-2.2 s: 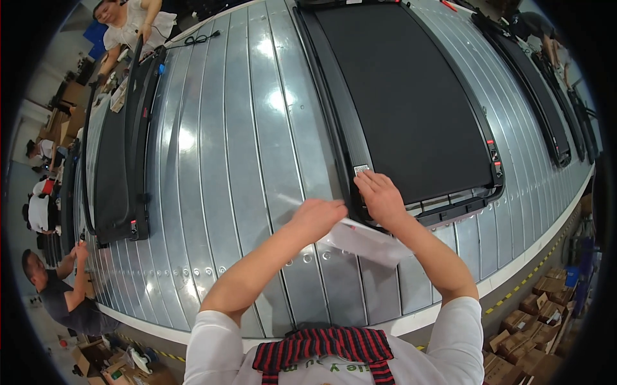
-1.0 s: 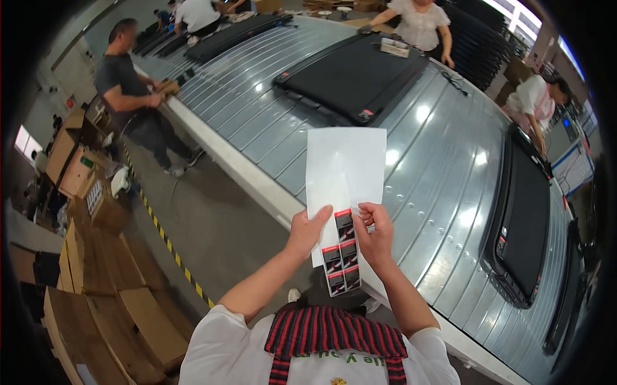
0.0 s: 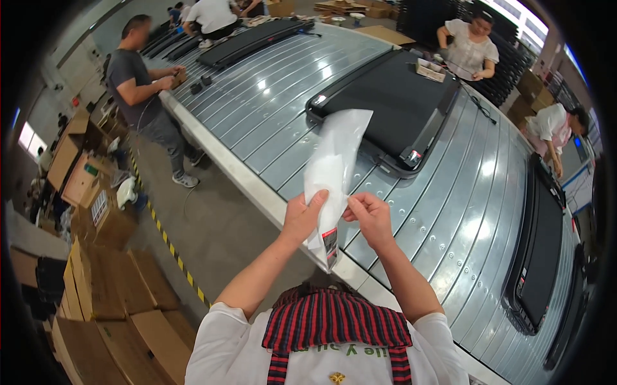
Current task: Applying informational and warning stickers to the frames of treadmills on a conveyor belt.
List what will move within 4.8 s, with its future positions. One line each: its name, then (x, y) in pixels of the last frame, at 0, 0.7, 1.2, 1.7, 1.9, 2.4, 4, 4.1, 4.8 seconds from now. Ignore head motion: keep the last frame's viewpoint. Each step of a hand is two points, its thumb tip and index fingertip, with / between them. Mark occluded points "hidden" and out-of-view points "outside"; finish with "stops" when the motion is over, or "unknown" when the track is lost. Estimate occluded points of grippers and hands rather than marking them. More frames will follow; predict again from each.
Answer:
large white backing sheet: (335, 164) (419, 154) (419, 179) (349, 192) (367, 189) (394, 173) stops
strip of red and black warning stickers: (328, 226) (376, 174) (370, 189) (323, 147) (338, 145) (365, 142) stops
red and black warning sticker: hidden (379, 146) (408, 160) (431, 172) (425, 166) (424, 145) stops
left hand: (325, 192)/(328, 198) (388, 168)/(389, 169) (387, 177)/(386, 180) (351, 173)/(351, 172) (364, 169)/(369, 170) (396, 156)/(398, 156) (398, 157)/(401, 157) stops
right hand: (352, 200)/(347, 202) (392, 160)/(393, 154) (385, 180)/(386, 174) (434, 190)/(432, 193) (429, 180)/(427, 184) (427, 157)/(427, 162) stops

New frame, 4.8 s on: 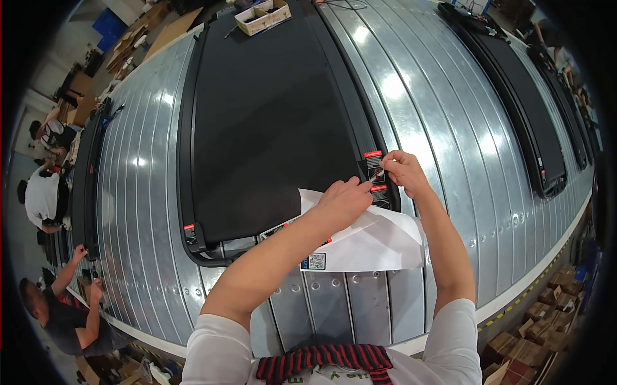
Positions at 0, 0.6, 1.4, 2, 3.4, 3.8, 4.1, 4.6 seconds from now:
large white backing sheet: (366, 239) (366, 239) (366, 239) (295, 186) (84, 316) (84, 326) (88, 330) (108, 346)
strip of red and black warning stickers: (289, 229) (289, 229) (286, 230) (247, 248) outside outside outside outside
blue QR code sticker: (313, 261) (314, 260) (315, 260) (293, 286) hidden hidden hidden hidden
left hand: (352, 207)/(357, 205) (351, 208)/(357, 206) (353, 207)/(357, 205) (233, 224)/(241, 213) (134, 370)/(136, 353) (136, 382)/(132, 365) (145, 380)/(141, 364) (162, 383)/(167, 364)
right hand: (382, 163)/(384, 165) (380, 163)/(381, 166) (373, 170)/(394, 145) (404, 175)/(392, 159) (144, 381)/(140, 367) (145, 380)/(134, 372) outside/(148, 378) outside

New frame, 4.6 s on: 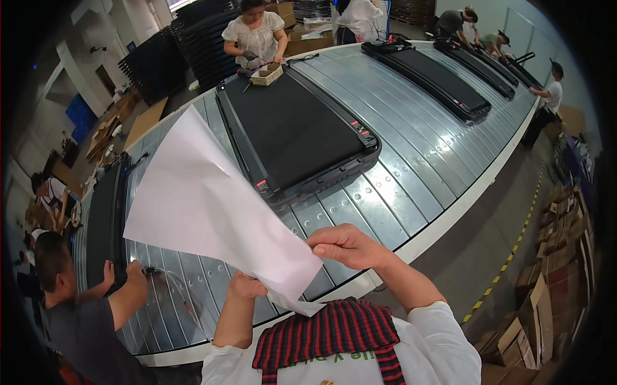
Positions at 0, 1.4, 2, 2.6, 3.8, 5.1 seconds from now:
large white backing sheet: (217, 212) (261, 193) (285, 186) (298, 256) (274, 221) (276, 219)
strip of red and black warning stickers: (302, 306) (276, 281) (270, 278) hidden (223, 205) (226, 209)
blue QR code sticker: hidden (243, 249) (250, 255) (283, 175) (251, 173) (254, 169)
left hand: (262, 288)/(273, 246) (274, 233)/(279, 232) (286, 245)/(286, 235) (265, 265)/(265, 263) (255, 210)/(259, 206) (259, 200)/(261, 199)
right hand: (315, 251)/(304, 250) (266, 251)/(263, 246) (278, 242)/(274, 237) (304, 180)/(307, 181) (266, 177)/(268, 179) (269, 179)/(270, 174)

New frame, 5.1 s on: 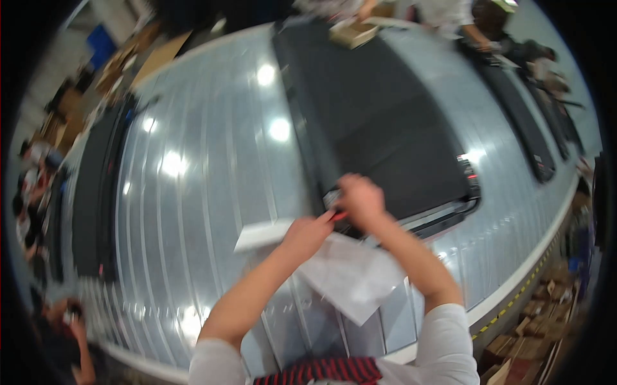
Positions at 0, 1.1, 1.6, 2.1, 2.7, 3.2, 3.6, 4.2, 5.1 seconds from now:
large white backing sheet: (339, 269) (141, 350) outside outside outside hidden hidden outside hidden
strip of red and black warning stickers: (265, 234) outside outside outside outside outside hidden hidden outside
blue QR code sticker: (333, 198) (272, 373) hidden hidden hidden hidden hidden hidden hidden
left hand: (319, 233)/(322, 232) outside/(166, 375) outside outside outside unknown
right hand: (339, 203)/(342, 196) (228, 383)/(222, 368) outside outside outside outside unknown

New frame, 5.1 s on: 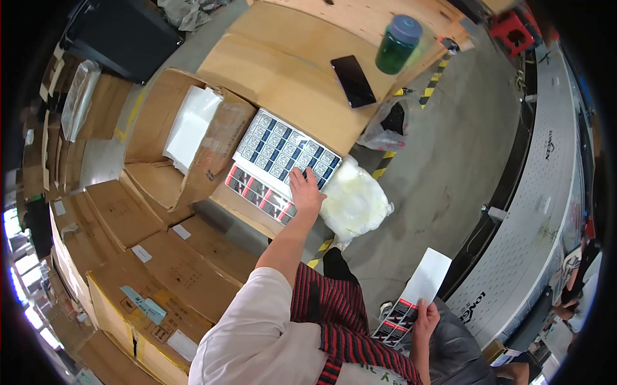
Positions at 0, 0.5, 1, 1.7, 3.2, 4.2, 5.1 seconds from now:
strip of red and black warning stickers: (412, 298) (407, 297) (394, 292) (353, 292) outside outside outside
sheet of blue QR code stickers: (286, 154) (289, 158) (286, 158) (267, 179) outside outside outside
left hand: (322, 196)/(306, 169) (306, 187)/(304, 187) (305, 181)/(297, 181) (305, 221)/(301, 216) outside outside outside
right hand: (422, 300)/(418, 297) (417, 300)/(412, 297) (404, 296)/(399, 292) (353, 293)/(371, 273) outside outside outside

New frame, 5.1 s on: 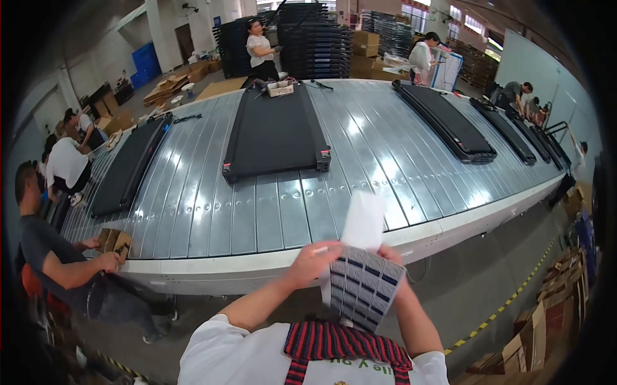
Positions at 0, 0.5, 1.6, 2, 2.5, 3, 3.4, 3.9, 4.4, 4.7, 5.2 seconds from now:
strip of red and black warning stickers: (363, 226) (351, 213) (274, 155) (276, 161) (304, 154) (292, 154) (281, 159) (288, 155) (292, 165) (319, 159) (309, 197)
sheet of blue QR code stickers: (362, 287) (365, 209) (297, 150) (286, 150) (305, 136) (297, 181) (302, 171) (308, 158) (308, 157) (332, 159) (328, 203)
red and black warning sticker: hidden (358, 231) (273, 173) hidden hidden hidden (295, 160) (281, 166) (286, 181) (314, 166) (354, 147)
left hand: (340, 255)/(345, 250) (328, 200)/(332, 195) (267, 153)/(271, 154) (284, 166)/(284, 169) (318, 162)/(316, 167) (310, 160)/(307, 166) (281, 162)/(279, 161) (287, 160)/(287, 160) (290, 168)/(288, 166) (314, 170)/(314, 168) (306, 191)/(306, 192)
right hand: (369, 255)/(366, 254) (362, 207)/(359, 202) (287, 166)/(289, 163) (292, 177)/(293, 173) (324, 175)/(324, 172) (316, 172)/(316, 173) (327, 146)/(326, 147) (291, 160)/(288, 153) (300, 170)/(295, 163) (317, 172)/(311, 164) (360, 148)/(362, 148)

